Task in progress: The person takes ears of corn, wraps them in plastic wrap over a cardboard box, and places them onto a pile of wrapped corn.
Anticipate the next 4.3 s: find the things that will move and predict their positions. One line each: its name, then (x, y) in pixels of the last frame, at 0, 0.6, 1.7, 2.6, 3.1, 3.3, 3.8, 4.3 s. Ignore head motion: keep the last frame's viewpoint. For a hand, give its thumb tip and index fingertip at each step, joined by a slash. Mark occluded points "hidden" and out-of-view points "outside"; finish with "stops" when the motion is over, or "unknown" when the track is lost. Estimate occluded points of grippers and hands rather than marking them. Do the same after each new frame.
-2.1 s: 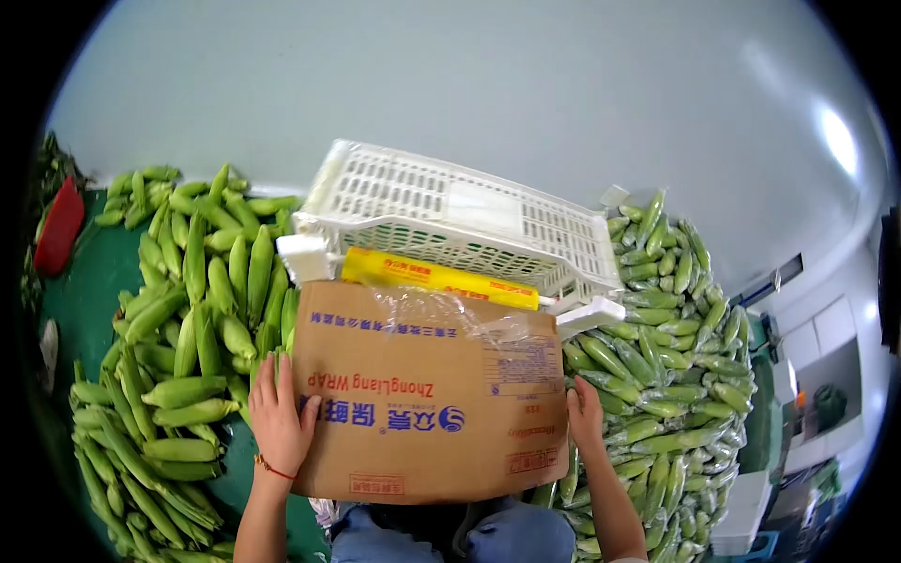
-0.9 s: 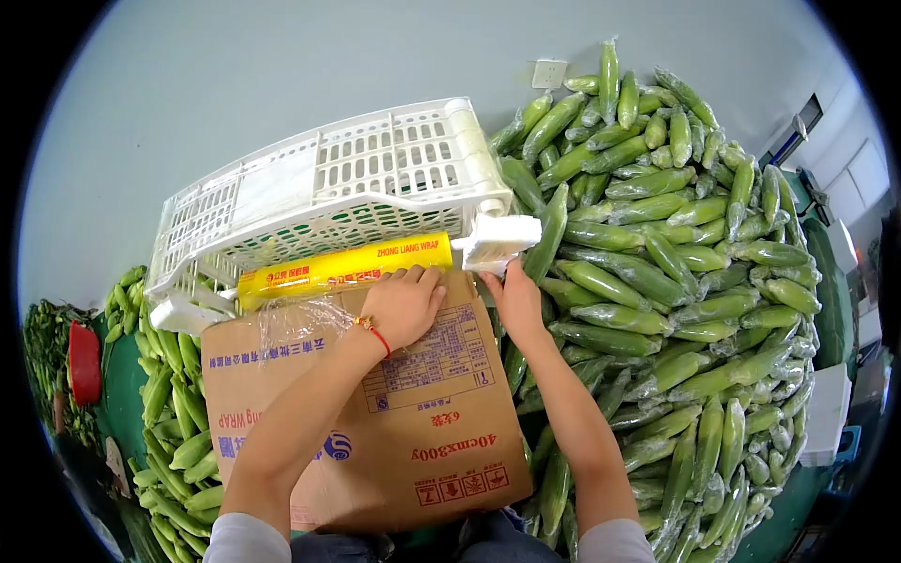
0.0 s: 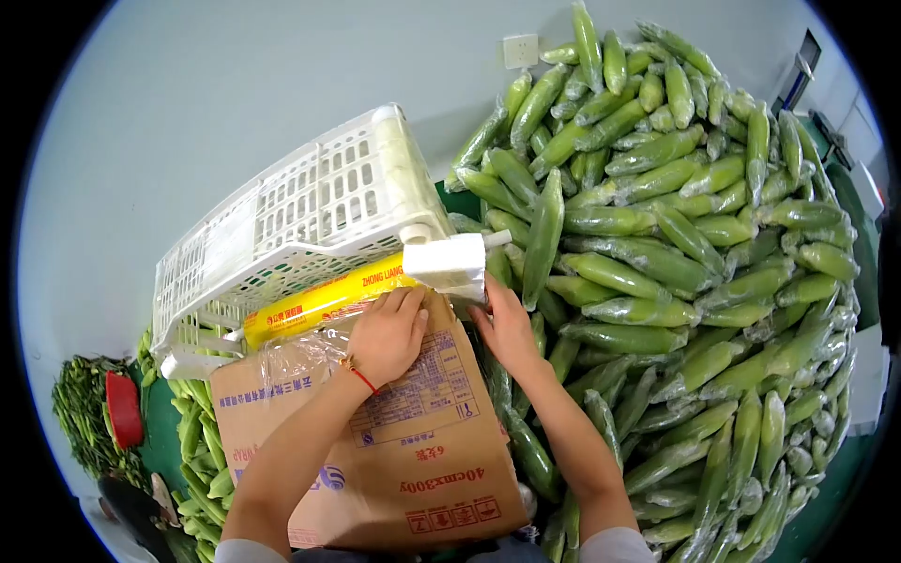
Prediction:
ear of corn in green husk: hidden hidden (255, 459) (255, 459) (259, 444) (229, 500) (324, 542) (293, 505)
left hand: (421, 315)/(420, 290) (298, 440)/(281, 404) (265, 529)/(260, 530) (298, 553)/(286, 548) (271, 455)/(264, 449) (246, 518)/(238, 501) (335, 540)/(332, 517) (225, 490)/(221, 485)
right hand: (472, 307)/(481, 272) (497, 385)/(495, 368) (449, 513)/(451, 510) (468, 533)/(472, 529) (453, 538)/(461, 536) (448, 540)/(455, 538) outside/(400, 561) (328, 490)/(342, 477)

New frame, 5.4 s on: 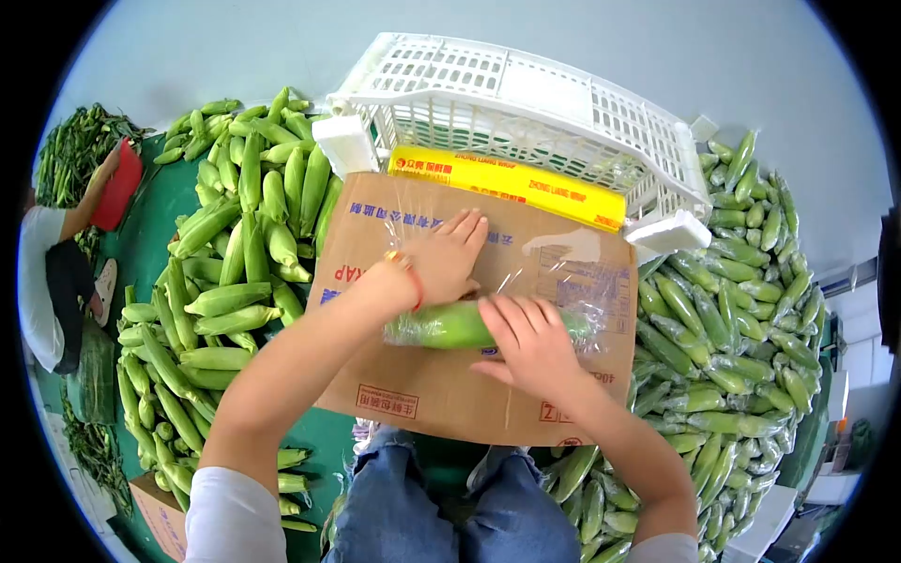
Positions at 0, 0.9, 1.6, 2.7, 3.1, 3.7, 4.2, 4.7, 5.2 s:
ear of corn in green husk: (476, 325) (517, 393) (643, 452) hidden hidden hidden hidden hidden hidden
ear of corn in green husk: hidden hidden hidden hidden hidden (269, 362) (278, 348) (508, 361) (496, 348)
left hand: (472, 280)/(479, 220) (494, 295)/(482, 225) (507, 413)/(507, 370) (373, 283)/(369, 276) (362, 455)/(360, 446) (270, 383)/(242, 371) (290, 400)/(261, 358) (488, 384)/(509, 360) (502, 313)/(494, 309)
right hand: (481, 360)/(488, 308) (533, 367)/(460, 406) (706, 429)/(708, 393) (611, 321)/(608, 319) (587, 424)/(586, 415) (596, 417)/(595, 417) (585, 426)/(583, 424) (532, 372)/(552, 346) (532, 332)/(544, 329)

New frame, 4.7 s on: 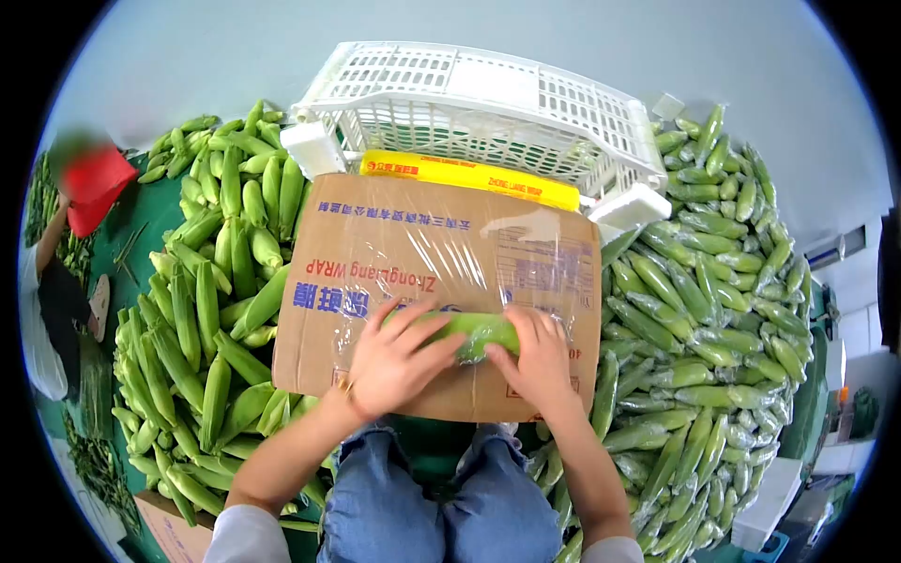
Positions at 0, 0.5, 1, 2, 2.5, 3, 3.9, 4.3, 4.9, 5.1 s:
ear of corn in green husk: (467, 335) (460, 326) (440, 272) (443, 374) (493, 397) (693, 419) hidden hidden hidden hidden
ear of corn in green husk: hidden hidden hidden hidden hidden hidden (236, 355) (236, 355) (144, 277) (437, 337)
left hand: (448, 356)/(463, 330) (463, 292)/(457, 290) (447, 231)/(453, 182) (395, 258)/(410, 246) (396, 363)/(429, 383) (465, 404)/(492, 363) (345, 261)/(347, 257) (261, 380)/(242, 374) (171, 304)/(139, 281) (394, 366)/(430, 313)
right hand: (493, 346)/(511, 320) (490, 306)/(504, 305) (448, 300)/(453, 247) (490, 361)/(417, 371) (564, 367)/(580, 303) (709, 414)/(695, 405) (578, 319)/(579, 318) (548, 410)/(548, 413) (543, 416)/(543, 417) (543, 417)/(544, 417)

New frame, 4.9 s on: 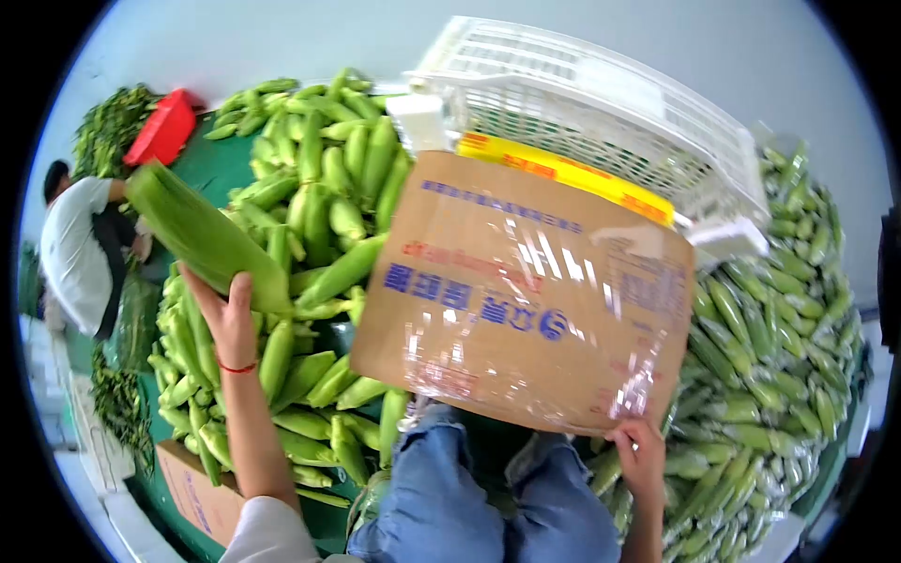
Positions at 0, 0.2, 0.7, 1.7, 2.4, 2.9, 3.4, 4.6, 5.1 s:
ear of corn in green husk: (211, 239) (561, 351) (546, 328) (552, 298) (593, 397) (548, 342) (657, 416) hidden hidden
yellow roll of plastic wrap: (567, 175) (567, 175) (567, 175) (567, 175) (567, 175) (567, 175) (567, 175) (569, 175) (592, 179)
left hand: (242, 273)/(204, 243) (501, 374)/(561, 327) (483, 376)/(491, 354) (554, 235)/(563, 179) (589, 349)/(618, 312) (501, 233)/(512, 242) (567, 437)/(557, 370) (482, 230)/(483, 223) (493, 236)/(500, 221)
right hand: (618, 435)/(617, 436) (620, 436)/(621, 437) (578, 339)/(600, 320) (540, 369)/(553, 314) (594, 411)/(579, 394) (551, 412)/(561, 355) (760, 361)/(755, 345) (659, 298)/(663, 298) (676, 354)/(677, 351)

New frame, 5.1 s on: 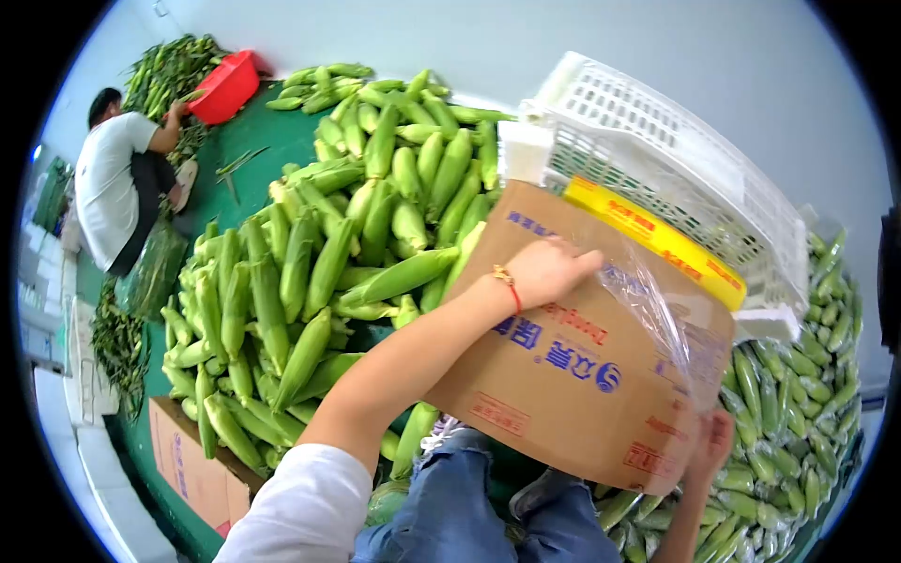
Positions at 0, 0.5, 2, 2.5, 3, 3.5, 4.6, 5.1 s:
ear of corn in green husk: (304, 358) (304, 358) (562, 436) (587, 343) (617, 459) (539, 414) hidden hidden
yellow roll of plastic wrap: (657, 239) (640, 230) stops
left hand: (574, 282)/(583, 269) (355, 392)/(344, 369) (580, 453)/(589, 400) (616, 314)/(636, 266) (628, 385)/(656, 369) (564, 307)/(575, 316) (527, 405)/(551, 357) (570, 278)/(572, 272)
right hand: (704, 419)/(706, 417) (640, 488)/(638, 490) (617, 410)/(630, 416) (611, 382)/(635, 344) (631, 467)/(616, 446) (609, 465)/(609, 418) outside/(748, 558) (691, 356)/(694, 354)

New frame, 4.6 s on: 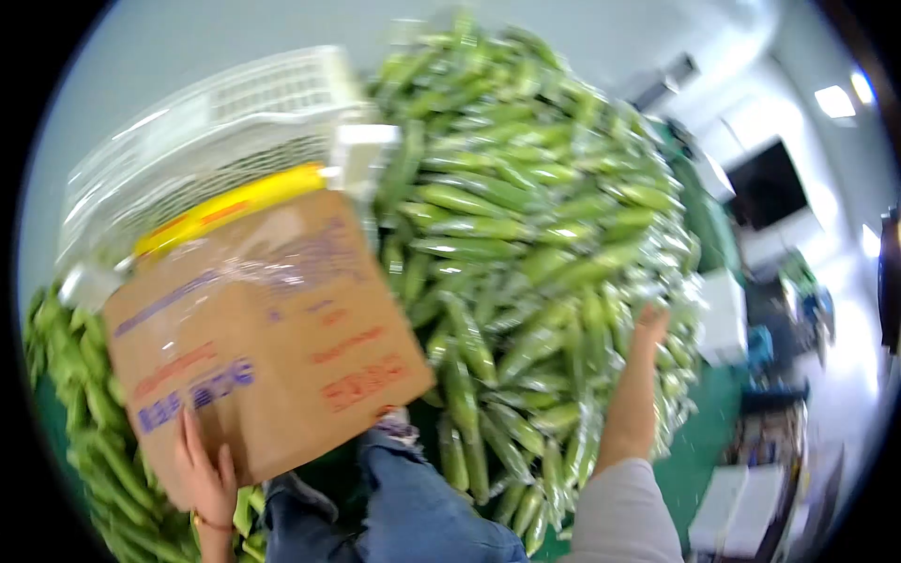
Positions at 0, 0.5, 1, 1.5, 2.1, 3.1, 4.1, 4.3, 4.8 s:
ear of corn in green husk: hidden hidden hidden (109, 440) (232, 395) (224, 378) (226, 421) (229, 428) (315, 386)
left hand: (225, 451)/(187, 411) (157, 340)/(154, 336) (203, 507)/(186, 495) (145, 483)/(118, 470) (225, 439)/(211, 404) (205, 341)/(174, 298) (159, 369)/(153, 319) (145, 368)/(161, 361) (245, 445)/(252, 413)
right hand: (655, 301)/(648, 297) (293, 275)/(297, 269) (375, 412)/(377, 411) (371, 414)/(374, 413) (271, 400)/(264, 353) (258, 425)/(226, 372) (267, 396)/(226, 461) (273, 456)/(245, 414) (378, 317)/(356, 233)

